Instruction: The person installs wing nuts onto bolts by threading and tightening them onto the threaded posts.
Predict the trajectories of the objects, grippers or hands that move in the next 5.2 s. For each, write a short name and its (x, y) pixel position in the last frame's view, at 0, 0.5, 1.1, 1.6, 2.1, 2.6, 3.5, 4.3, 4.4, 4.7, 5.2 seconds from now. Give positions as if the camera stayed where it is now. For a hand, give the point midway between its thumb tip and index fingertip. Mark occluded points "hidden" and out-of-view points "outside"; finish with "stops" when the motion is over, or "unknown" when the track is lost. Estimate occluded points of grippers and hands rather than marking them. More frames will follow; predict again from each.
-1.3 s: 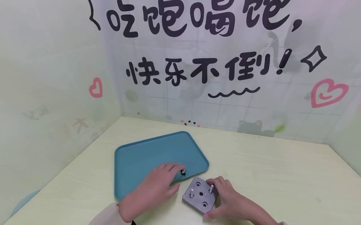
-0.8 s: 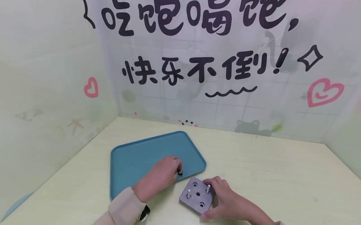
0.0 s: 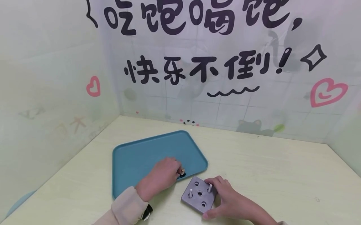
black wing nut: (182, 175) (184, 173) (187, 173) (192, 186) stops
left hand: (175, 175) (176, 174) (178, 173) (181, 186) (184, 188) (185, 189) (190, 191) (190, 189) (191, 189) (191, 190) (191, 192)

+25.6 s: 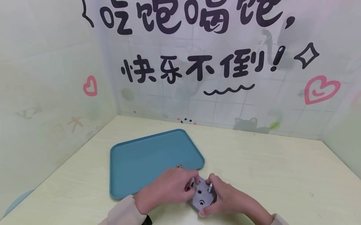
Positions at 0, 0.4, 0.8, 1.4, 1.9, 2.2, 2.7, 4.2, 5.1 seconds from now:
right hand: (199, 199) (200, 199) (199, 200) (199, 199) (199, 199) (199, 199) (199, 199) (202, 195) (200, 190)

